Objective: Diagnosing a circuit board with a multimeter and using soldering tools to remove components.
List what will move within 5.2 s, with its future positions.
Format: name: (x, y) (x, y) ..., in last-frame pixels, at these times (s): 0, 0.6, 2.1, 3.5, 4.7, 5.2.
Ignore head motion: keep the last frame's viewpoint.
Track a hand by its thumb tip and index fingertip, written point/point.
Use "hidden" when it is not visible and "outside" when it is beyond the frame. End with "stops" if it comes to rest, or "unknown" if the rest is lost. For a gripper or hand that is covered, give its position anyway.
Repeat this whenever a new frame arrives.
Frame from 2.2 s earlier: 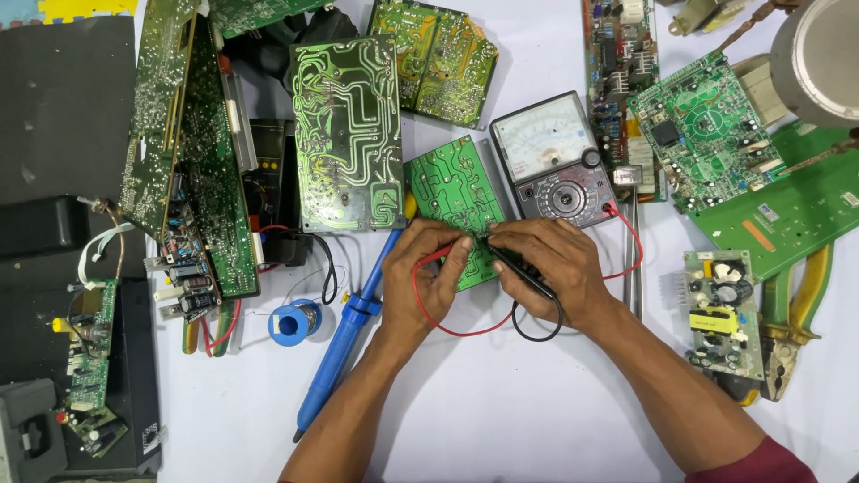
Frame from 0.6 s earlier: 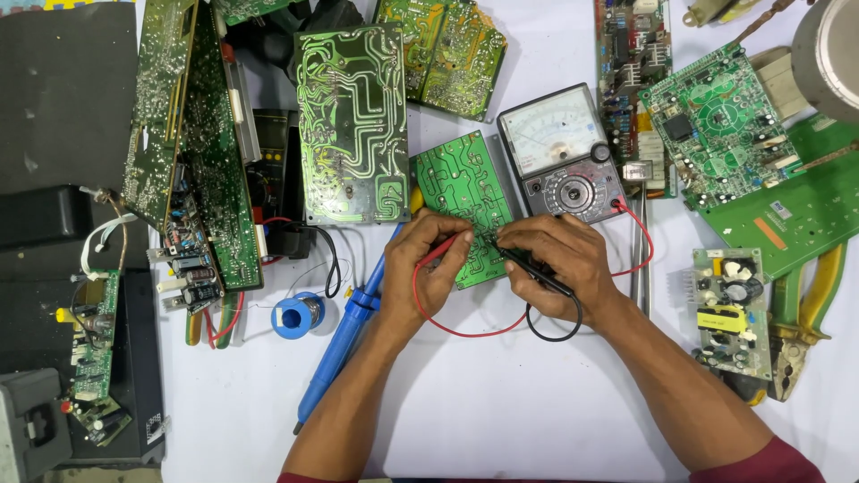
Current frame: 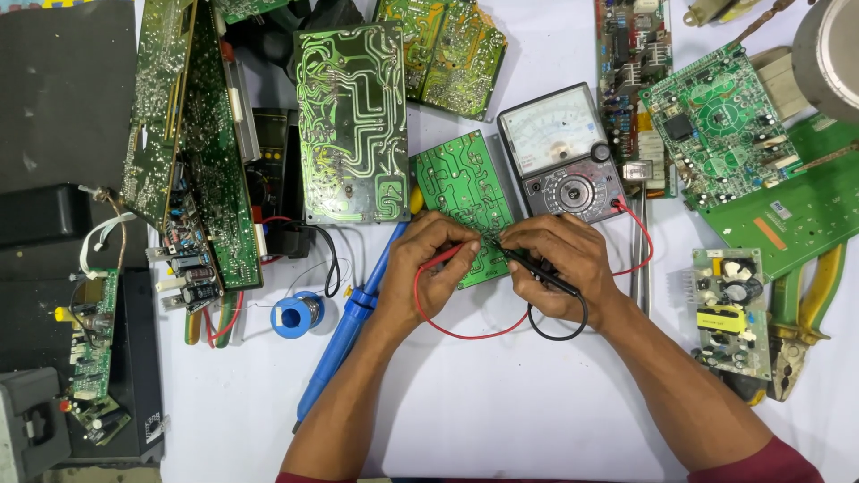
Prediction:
red multimeter probe: (447, 254) (442, 260) (436, 253) (427, 256) (427, 250) (426, 248)
black multimeter probe: (540, 272) (538, 272) (525, 271) (516, 273) (522, 275) (524, 272)
left hand: (477, 245)/(477, 242) (471, 250)/(471, 251) (464, 242)/(463, 235) (458, 249)/(455, 243) (465, 247)/(462, 241) (466, 245)/(463, 238)
right hand: (510, 257)/(504, 248) (504, 259)/(501, 249) (494, 258)/(491, 243) (486, 257)/(482, 241) (491, 263)/(488, 249) (495, 259)/(488, 245)

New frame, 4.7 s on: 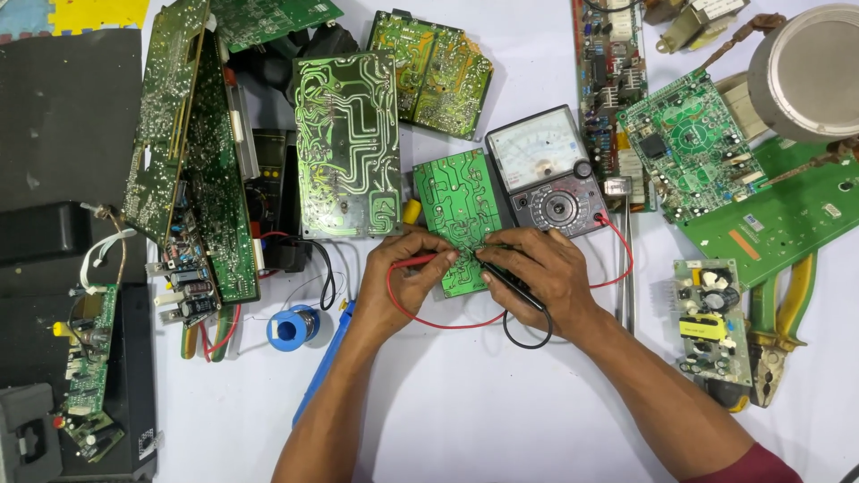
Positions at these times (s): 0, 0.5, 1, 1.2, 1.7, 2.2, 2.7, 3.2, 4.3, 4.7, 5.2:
left hand: (456, 258)/(453, 251) (457, 255)/(455, 249) (457, 253)/(455, 245) (460, 251)/(456, 244) (456, 239)/(453, 229) (459, 240)/(454, 229) (456, 239)/(454, 229) (457, 250)/(456, 246) stops

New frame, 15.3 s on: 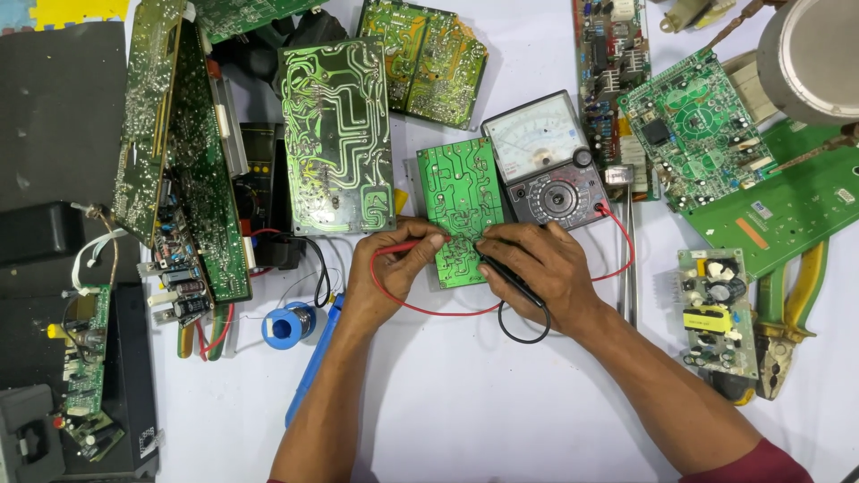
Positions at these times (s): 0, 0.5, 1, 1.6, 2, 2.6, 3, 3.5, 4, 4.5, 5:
left hand: (444, 237)/(448, 238) (455, 251)/(454, 245) (452, 250)/(452, 243) (450, 253)/(451, 246) (448, 259)/(448, 253) (447, 250)/(449, 247) stops

